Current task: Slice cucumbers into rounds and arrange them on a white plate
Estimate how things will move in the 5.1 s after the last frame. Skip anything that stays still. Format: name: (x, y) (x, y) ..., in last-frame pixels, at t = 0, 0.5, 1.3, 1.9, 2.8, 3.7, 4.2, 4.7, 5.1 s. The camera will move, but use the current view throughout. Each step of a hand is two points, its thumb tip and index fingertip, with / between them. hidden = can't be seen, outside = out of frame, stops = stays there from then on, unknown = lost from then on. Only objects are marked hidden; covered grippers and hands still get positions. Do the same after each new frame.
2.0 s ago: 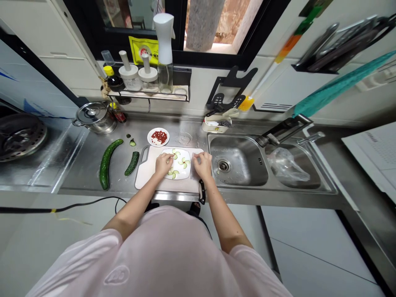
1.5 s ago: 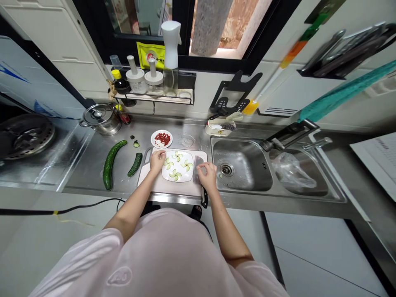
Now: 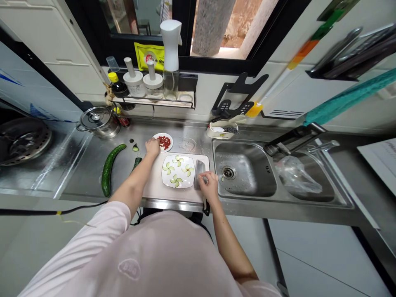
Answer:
left hand: (159, 145)/(160, 144) (160, 146)/(161, 145) (161, 140)/(161, 139) (169, 145)/(168, 143) (179, 163)/(180, 158) (172, 177)/(173, 173) (174, 179)/(175, 176) stops
right hand: (200, 176)/(200, 177) (200, 176)/(199, 177) (199, 176)/(198, 177) (193, 171)/(192, 173) (181, 165)/(181, 165) (178, 180)/(178, 180) stops

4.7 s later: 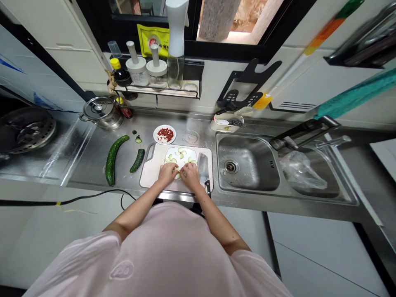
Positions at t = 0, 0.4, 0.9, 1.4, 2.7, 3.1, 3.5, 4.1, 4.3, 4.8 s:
left hand: (177, 171)/(178, 168) (177, 171)/(178, 168) (177, 171)/(178, 168) (176, 171)/(178, 168) (158, 138)/(160, 137) (160, 137)/(161, 137) (160, 137)/(161, 137) (159, 137)/(159, 136) (161, 135)/(163, 135) (171, 140)/(172, 141)
right hand: (181, 172)/(181, 172) (180, 172)/(181, 172) (181, 171)/(181, 171) (181, 171)/(181, 172) (189, 169)/(188, 170) (190, 169)/(189, 170) (191, 170)/(190, 171) (191, 170)/(191, 171) (190, 168)/(189, 169) (185, 152)/(184, 152)

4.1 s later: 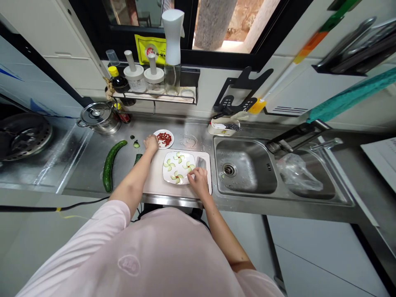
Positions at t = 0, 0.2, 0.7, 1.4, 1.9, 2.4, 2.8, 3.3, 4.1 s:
left hand: (157, 141)/(157, 141) (159, 139)/(161, 139) (169, 145)/(170, 145) (172, 156)/(173, 157) (172, 158)/(174, 157) (161, 159)/(163, 156) (162, 163)/(162, 158) (165, 164)/(164, 157) (167, 164)/(165, 157)
right hand: (189, 174)/(189, 175) (188, 173)/(188, 173) (184, 157)/(182, 156) (177, 157)/(176, 156) (177, 158)/(176, 159) (175, 160)/(175, 161) (172, 164)/(172, 165) stops

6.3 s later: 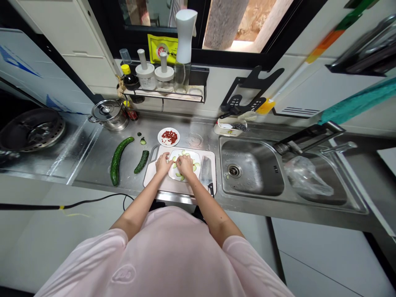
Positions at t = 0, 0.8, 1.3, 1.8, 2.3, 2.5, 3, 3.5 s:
left hand: (172, 161)/(169, 154) (173, 161)/(170, 154) (168, 161)/(164, 155) (166, 168)/(163, 163) (170, 173)/(169, 168) stops
right hand: (178, 161)/(178, 162) (177, 161)/(178, 162) (186, 158)/(186, 159) (202, 173)/(202, 170) (198, 176)/(199, 174) (198, 177)/(199, 174) (200, 178)/(200, 174) (200, 177)/(203, 174)

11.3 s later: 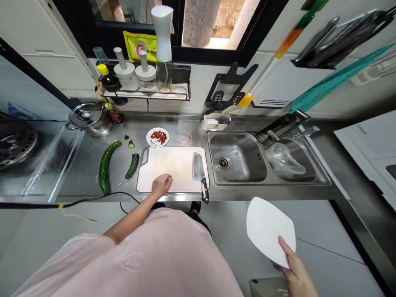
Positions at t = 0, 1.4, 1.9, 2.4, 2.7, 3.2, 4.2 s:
empty white square plate: (270, 231) (188, 141) (185, 140) stops
left hand: (172, 179)/(172, 178) (178, 149)/(176, 145) (175, 147)/(173, 143) (174, 146)/(171, 143) (173, 146)/(171, 143) (173, 146)/(171, 143) (152, 157)/(149, 153)
right hand: (275, 238)/(273, 234) (196, 148)/(199, 145) (193, 146)/(195, 143) (192, 146)/(196, 143) (192, 146)/(197, 143) (193, 144)/(197, 143) (199, 176)/(205, 171)

